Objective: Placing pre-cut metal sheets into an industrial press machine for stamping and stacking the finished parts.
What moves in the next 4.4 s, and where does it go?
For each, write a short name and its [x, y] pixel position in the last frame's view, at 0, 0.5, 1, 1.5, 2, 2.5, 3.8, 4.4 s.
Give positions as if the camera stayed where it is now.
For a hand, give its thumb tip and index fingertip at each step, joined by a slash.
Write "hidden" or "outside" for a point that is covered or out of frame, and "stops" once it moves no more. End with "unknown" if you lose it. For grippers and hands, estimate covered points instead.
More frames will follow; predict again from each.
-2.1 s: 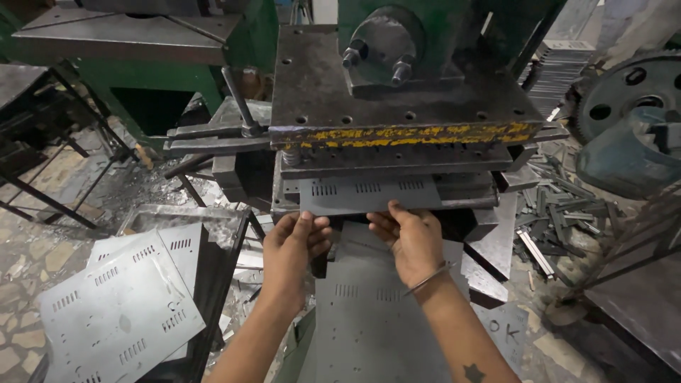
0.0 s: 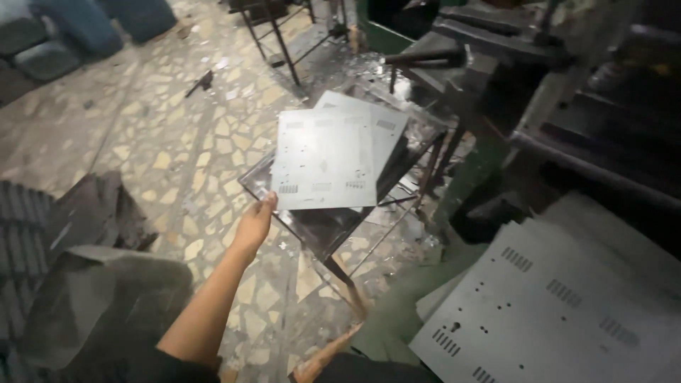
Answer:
slotted grey metal sheet: [325, 157] [343, 110] [543, 251] outside outside outside outside [559, 360]
left hand: [276, 195]/[273, 205] [284, 155]/[291, 155] [419, 270]/[429, 269] [619, 217]/[602, 216] [633, 186]/[637, 190] [606, 181]/[604, 179] [596, 172]/[599, 173] [421, 323]/[427, 322]

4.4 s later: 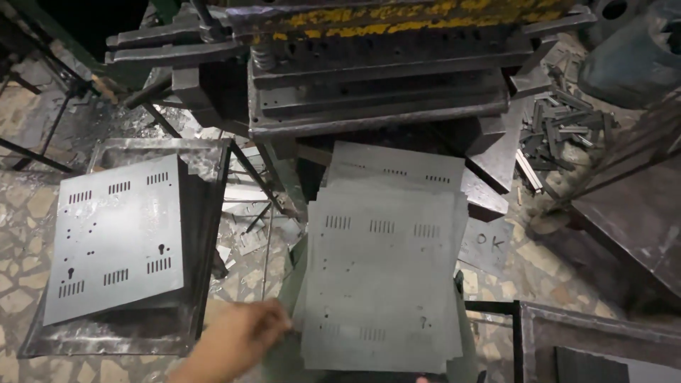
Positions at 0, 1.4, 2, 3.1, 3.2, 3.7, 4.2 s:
slotted grey metal sheet: [117, 236] [125, 227] [109, 251] [404, 97] [409, 96] [400, 94] [351, 102]
left hand: [277, 334]/[283, 328] [41, 254]/[39, 277] [71, 323]/[92, 314] [320, 125]/[336, 127] [327, 127]/[341, 128] [316, 121]/[330, 121] [261, 131]/[275, 134]
right hand: [434, 362]/[428, 346] [500, 237]/[488, 231] [470, 230]/[454, 228] [429, 113]/[421, 115] [434, 112]/[427, 117] [422, 111]/[417, 112] [372, 112]/[378, 118]

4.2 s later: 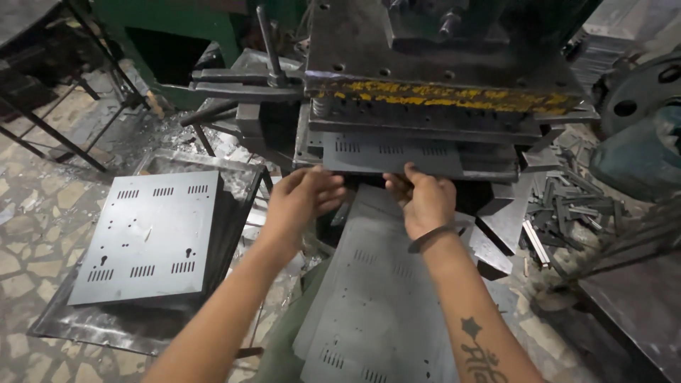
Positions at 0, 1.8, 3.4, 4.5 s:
slotted grey metal sheet: [390, 152] [400, 316] stops
slotted grey metal sheet: [152, 234] [152, 234] [234, 272] [443, 150]
left hand: [315, 167]/[324, 171] [53, 322]/[67, 309] [172, 348]/[188, 319] [382, 166]/[382, 170]
right hand: [410, 164]/[415, 170] outside outside/[366, 381] [461, 160]/[463, 167]

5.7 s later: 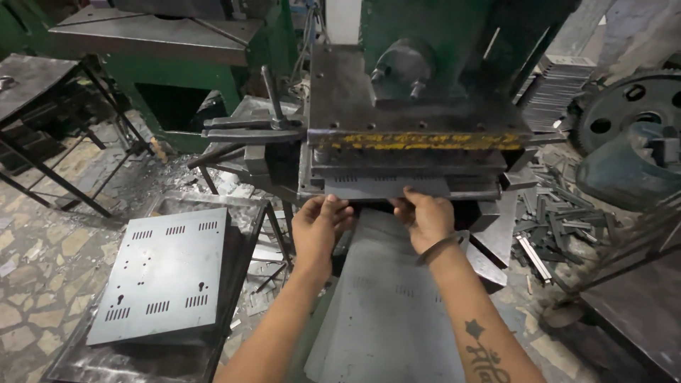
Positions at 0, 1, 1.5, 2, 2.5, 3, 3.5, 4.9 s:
slotted grey metal sheet: [387, 186] [400, 342] stops
slotted grey metal sheet: [167, 270] [168, 268] [164, 296] [228, 278] [414, 197] [430, 181] [407, 182] [384, 189]
left hand: [329, 196]/[336, 199] [90, 265]/[84, 279] [127, 329]/[64, 357] [171, 337]/[185, 329] [357, 211]/[348, 215] [373, 196]/[380, 199] [347, 197]/[355, 200] [325, 196]/[332, 199]

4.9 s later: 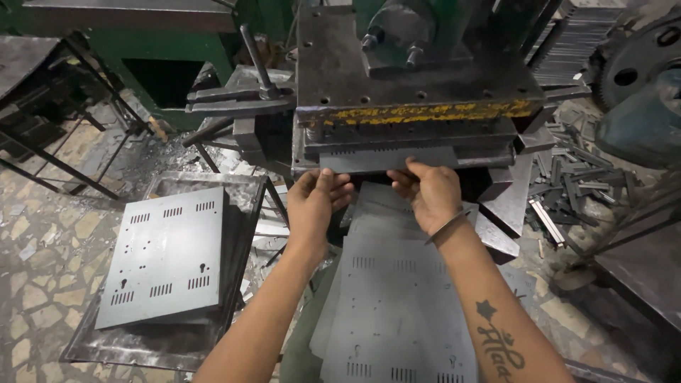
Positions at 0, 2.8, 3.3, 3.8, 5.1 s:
slotted grey metal sheet: [387, 159] [411, 311] stops
slotted grey metal sheet: [166, 253] [166, 253] [166, 253] [166, 253] [156, 275]
right hand: [410, 159]/[409, 163] [357, 263]/[350, 273] [330, 359]/[328, 355] [380, 344]/[382, 329] unknown

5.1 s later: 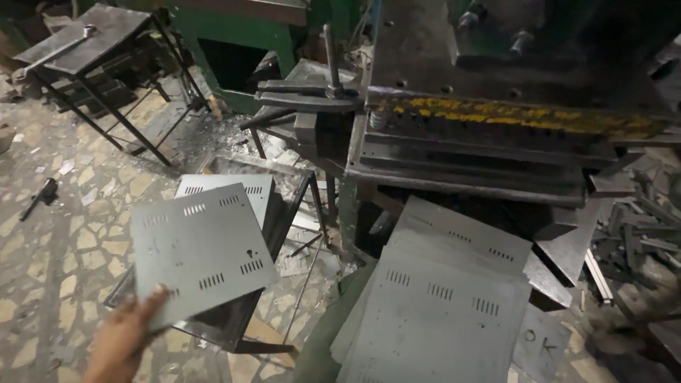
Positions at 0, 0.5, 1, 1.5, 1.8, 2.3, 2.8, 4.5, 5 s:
slotted grey metal sheet: [202, 250] [184, 234] [208, 208] [477, 213] [494, 174] [524, 180] [470, 171] [440, 331] [436, 349]
slotted grey metal sheet: hidden [232, 251] [232, 251] [232, 251] [232, 251] [232, 251] [232, 251] [232, 251] [205, 233]
left hand: [160, 292]/[157, 298] [148, 292]/[158, 299] [132, 268]/[154, 254] [394, 232]/[409, 227] [425, 188]/[427, 189] [463, 188]/[457, 190] [408, 176]/[403, 179] outside [200, 259]/[173, 248]

